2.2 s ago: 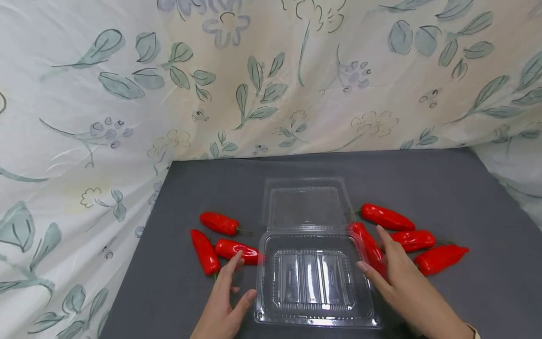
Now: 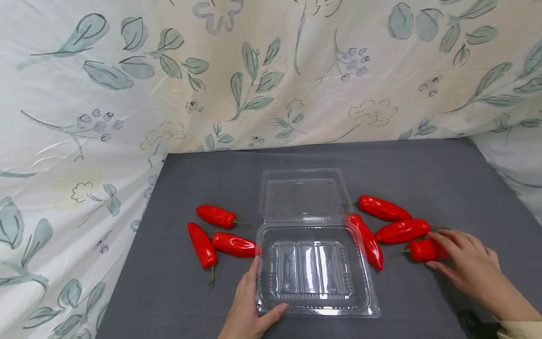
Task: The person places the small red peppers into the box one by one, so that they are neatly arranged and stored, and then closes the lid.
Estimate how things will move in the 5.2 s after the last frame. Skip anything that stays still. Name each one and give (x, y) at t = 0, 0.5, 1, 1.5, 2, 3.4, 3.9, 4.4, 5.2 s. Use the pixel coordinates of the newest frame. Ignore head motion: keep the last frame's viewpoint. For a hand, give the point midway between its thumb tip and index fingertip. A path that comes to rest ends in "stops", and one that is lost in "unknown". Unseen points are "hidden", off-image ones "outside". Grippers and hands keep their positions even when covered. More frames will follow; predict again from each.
small red pepper: (434, 250) (433, 250) (427, 248) (429, 244) (411, 215) (315, 220) (310, 238) (305, 244) (305, 245)
right hand: (433, 254) (432, 254) (438, 253) (443, 250) (427, 222) (324, 223) (315, 241) (308, 247) (309, 250)

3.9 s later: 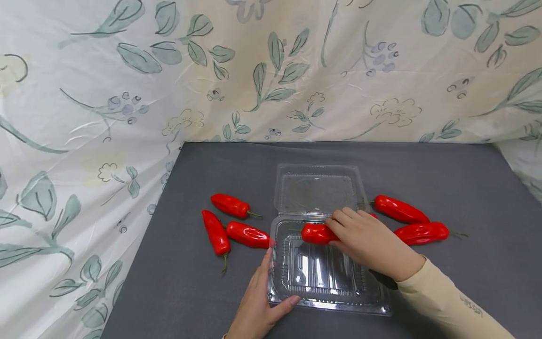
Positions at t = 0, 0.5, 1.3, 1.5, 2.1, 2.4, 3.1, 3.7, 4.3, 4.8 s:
right hand: (331, 238) (323, 244) (324, 247) (324, 247) (322, 245) (333, 237) (371, 210) (399, 200) (398, 209) (397, 213)

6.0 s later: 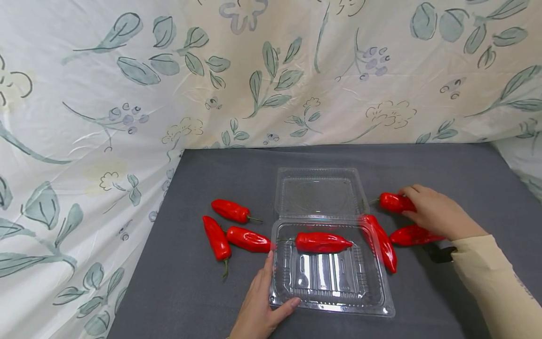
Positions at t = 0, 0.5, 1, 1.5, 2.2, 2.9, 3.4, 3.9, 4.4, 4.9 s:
small red pepper: (403, 204) (412, 188) (406, 183) (377, 195) (341, 229) (326, 247) (325, 251) (323, 257) stops
right hand: (404, 207) (418, 193) (412, 189) (383, 201) (344, 231) (328, 251) (326, 256) (322, 262) stops

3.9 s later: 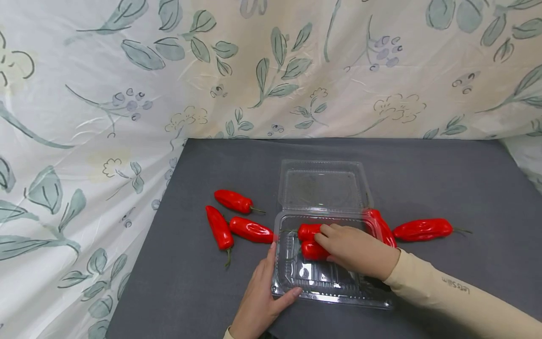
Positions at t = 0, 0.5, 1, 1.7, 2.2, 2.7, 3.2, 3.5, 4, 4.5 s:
small red pepper: (383, 232) (383, 232) (383, 232) (383, 232) (383, 232) (383, 232) (389, 240) (389, 239) (391, 236) (397, 223)
right hand: (325, 256) (325, 257) (326, 256) (345, 233) (378, 207) (384, 220) (377, 224) (376, 223) (385, 219) (394, 206)

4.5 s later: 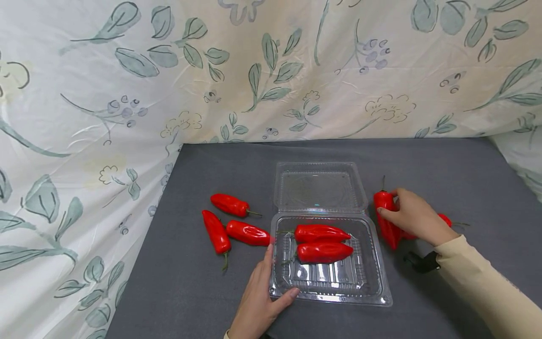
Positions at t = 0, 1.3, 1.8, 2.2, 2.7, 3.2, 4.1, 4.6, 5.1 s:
small red pepper: (388, 219) (398, 201) (362, 226) (340, 247) (328, 276) (328, 280) (328, 282) (329, 282) (333, 280)
right hand: (388, 204) (405, 184) (362, 213) (330, 243) (322, 276) (320, 285) (320, 285) (323, 283) (348, 260)

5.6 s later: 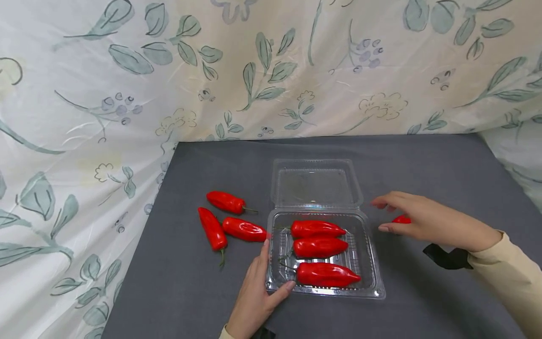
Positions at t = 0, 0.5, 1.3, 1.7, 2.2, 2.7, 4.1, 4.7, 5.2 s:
small red pepper: (412, 221) (412, 221) (415, 217) (415, 217) (415, 216) (416, 216) (458, 160) (411, 165) (364, 180)
right hand: (379, 221) (401, 215) (414, 218) (416, 221) (415, 220) (416, 220) (467, 157) (421, 169) (374, 187)

